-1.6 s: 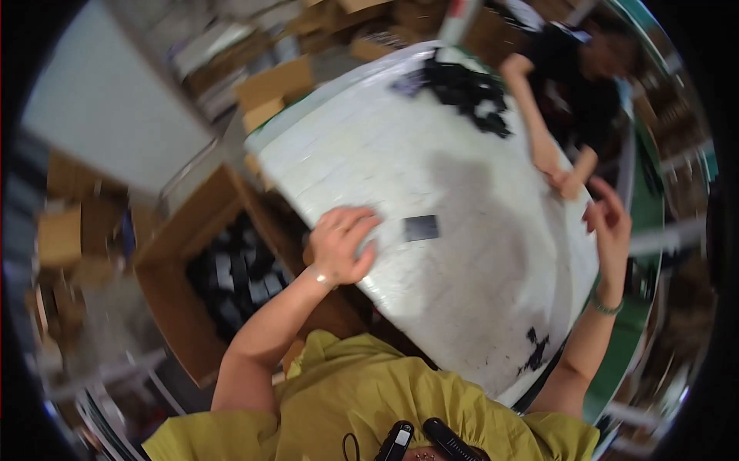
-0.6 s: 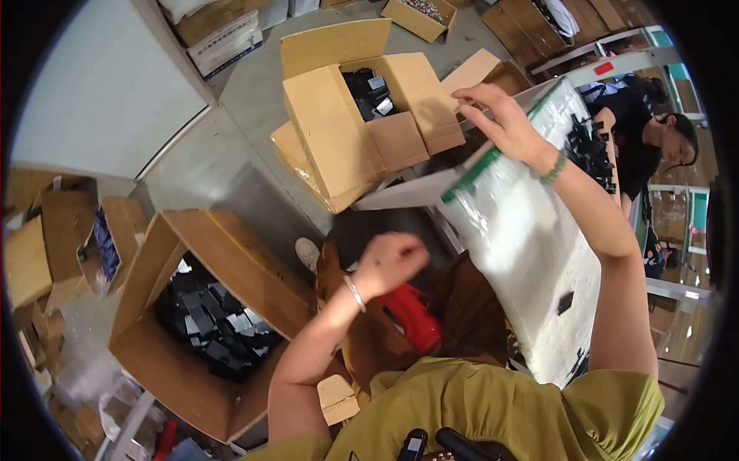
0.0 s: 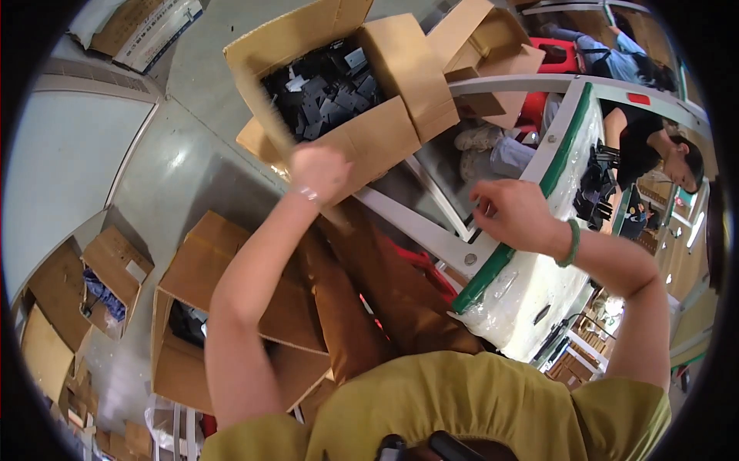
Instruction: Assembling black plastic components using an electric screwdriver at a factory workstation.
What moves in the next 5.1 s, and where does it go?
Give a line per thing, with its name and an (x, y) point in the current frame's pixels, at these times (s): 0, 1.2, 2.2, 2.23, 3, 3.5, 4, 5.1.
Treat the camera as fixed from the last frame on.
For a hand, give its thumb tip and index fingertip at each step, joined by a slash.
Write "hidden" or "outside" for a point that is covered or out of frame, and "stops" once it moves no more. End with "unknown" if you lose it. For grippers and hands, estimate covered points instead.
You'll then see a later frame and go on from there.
cardboard box of black plastic plates: (335, 104) (321, 109) stops
bunch of black plastic plates: hidden hidden (316, 94) (315, 94) (308, 97) (312, 86) (355, 43) (557, 272)
left hand: (345, 170)/(322, 168) (306, 118)/(289, 65) (313, 108)/(302, 58) (312, 108)/(302, 58) (314, 76)/(307, 62) (315, 85)/(319, 45) (374, 34)/outside (543, 270)/(572, 261)
right hand: (480, 210)/(477, 202) (320, 57)/(344, 45) (306, 69)/(327, 56) (305, 70)/(326, 57) (301, 77)/(317, 68) (310, 59)/(328, 55) outside/(407, 10) (564, 272)/(570, 267)

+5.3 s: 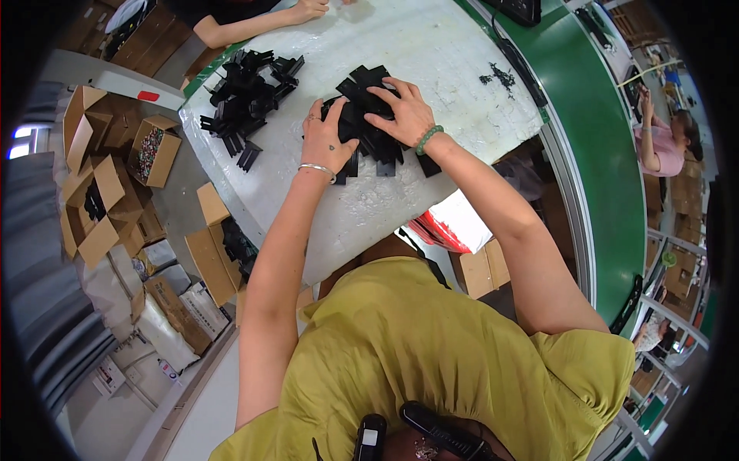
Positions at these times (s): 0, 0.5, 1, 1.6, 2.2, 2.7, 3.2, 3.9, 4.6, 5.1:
cardboard box of black plastic plates: (225, 248) (225, 248) (225, 248) (225, 248) (264, 254) (261, 240) stops
bunch of black plastic plates: (365, 121) (370, 119) (369, 129) (351, 129) stops
left hand: (353, 142)/(343, 97) (355, 189)/(347, 126) (370, 110)/(344, 82) (247, 261)/(240, 260) (290, 255)/(302, 253) (258, 247)/(245, 265) (265, 240)/(247, 254) (259, 248)/(250, 264) (261, 245)/(253, 252) (252, 241)/(247, 240)
right hand: (370, 117)/(373, 88) (426, 161)/(415, 105) (359, 86)/(360, 65) (240, 188)/(221, 175) (251, 225)/(253, 205) (262, 219)/(266, 198) (250, 226)/(252, 206) (249, 244)/(249, 222) (251, 247)/(250, 233) (251, 243)/(253, 233)

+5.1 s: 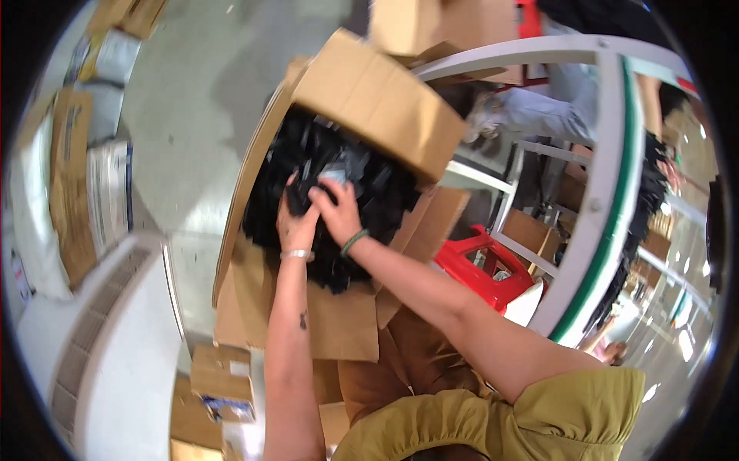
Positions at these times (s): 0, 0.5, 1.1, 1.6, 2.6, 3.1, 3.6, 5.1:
bunch of black plastic plates: (320, 182) (317, 189) (326, 200) (556, 273) (613, 273) (607, 254) (604, 260) (599, 261)
left hand: (322, 195)/(297, 176) (316, 200)/(293, 179) (307, 203)/(281, 181) (512, 269)/(463, 194) (601, 270)/(592, 251) (601, 262)/(604, 230) (568, 177)/(551, 148) (582, 298)/(610, 257)
right hand: (313, 195)/(323, 179) (315, 195)/(328, 178) (313, 206)/(327, 186) (561, 310)/(549, 230) (616, 269)/(616, 254) (600, 250)/(602, 237) (606, 261)/(616, 241) (603, 224)/(605, 211)

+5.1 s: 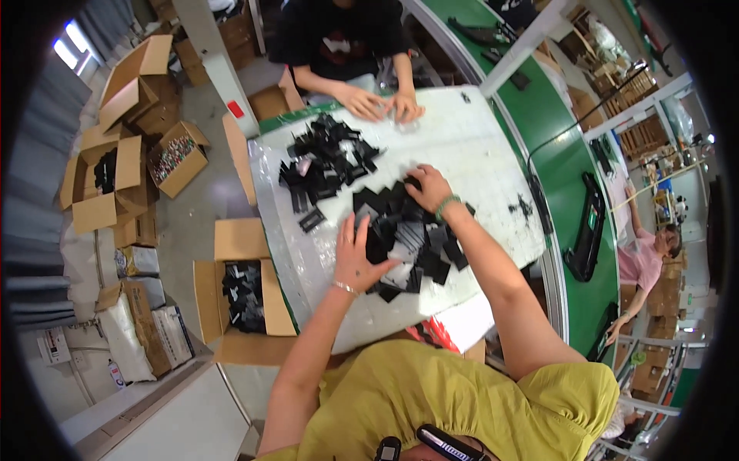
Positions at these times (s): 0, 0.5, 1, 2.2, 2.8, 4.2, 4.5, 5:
bunch of black plastic plates: (395, 221) (414, 226) stops
bunch of black plastic plates: hidden hidden hidden (243, 287) (251, 295) (251, 298) (246, 296) (211, 304)
left hand: (393, 261)/(366, 217) (266, 321)/(255, 312) (262, 316)/(251, 315) (245, 285)/(237, 288) (263, 297)/(242, 294) (256, 295)/(236, 288) (254, 297)/(234, 288) (221, 314)/(200, 290)
right hand: (407, 186)/(407, 173) (271, 299)/(263, 283) (246, 296)/(240, 285) (238, 283)/(233, 271) (247, 293)/(240, 279) (239, 293)/(237, 280) (237, 293)/(236, 280) (199, 300)/(200, 282)

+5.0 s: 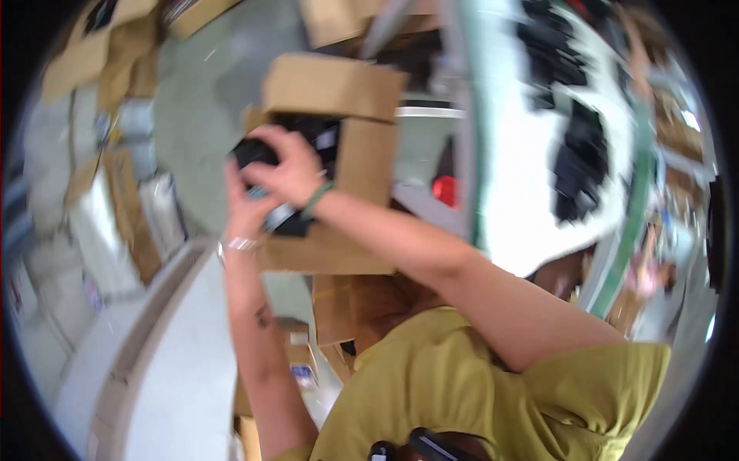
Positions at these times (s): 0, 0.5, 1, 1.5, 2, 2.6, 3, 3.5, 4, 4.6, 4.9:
bunch of black plastic plates: (268, 179) (584, 134) (582, 125) (578, 139) (577, 163) stops
long black plastic panel with springs: hidden hidden (646, 108) (646, 108) (646, 108) (646, 108) (625, 84) (624, 91) (632, 98) (604, 65) (666, 130)
left hand: (288, 197)/(246, 154) (589, 169)/(585, 86) (591, 160)/(586, 95) (580, 158)/(593, 119) (573, 201)/(592, 189) (549, 247)/(559, 230) (550, 239)/(560, 226) (597, 220)/(606, 211) (609, 216)/(616, 208) (602, 213)/(610, 203) (614, 203)/(634, 197)
right hand: (253, 171)/(257, 138) (609, 130)/(616, 109) (600, 127)/(606, 112) (591, 141)/(601, 123) (591, 157)/(599, 138) (615, 109)/(617, 101) (604, 83)/(613, 63) (610, 83)/(616, 61) (639, 76)/(639, 73) (596, 60)/(601, 49) (654, 111)/(663, 106)

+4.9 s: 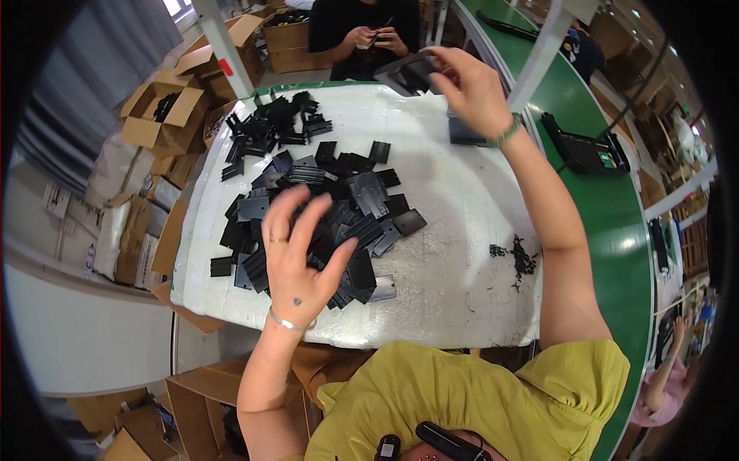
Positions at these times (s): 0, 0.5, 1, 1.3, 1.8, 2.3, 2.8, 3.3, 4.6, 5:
long black plastic panel with springs: (412, 73) (271, 267) (262, 250) (328, 237) (419, 305) (445, 272) (437, 284) (450, 276) (450, 283) (448, 290)
slotted black plastic clip: (309, 106) (307, 120) (332, 185) (385, 258) (431, 274) (445, 257) (431, 260) (441, 257) (433, 255) (432, 257)
left hand: (348, 247)/(325, 202) (318, 318)/(277, 239) (255, 243)/(272, 210) (327, 222)/(332, 184) (398, 271)/(401, 203) (409, 258)/(361, 203) (396, 271)/(410, 265) (421, 251)/(429, 248) (410, 267)/(414, 261) (405, 273)/(428, 267)
right hand: (434, 82)/(431, 59) (307, 121)/(307, 117) (360, 183)/(328, 140) (424, 255)/(394, 228) (455, 278)/(449, 248) (458, 256)/(467, 232) (445, 263)/(450, 240) (445, 263)/(454, 240) (431, 288)/(452, 234) (430, 289)/(449, 238)

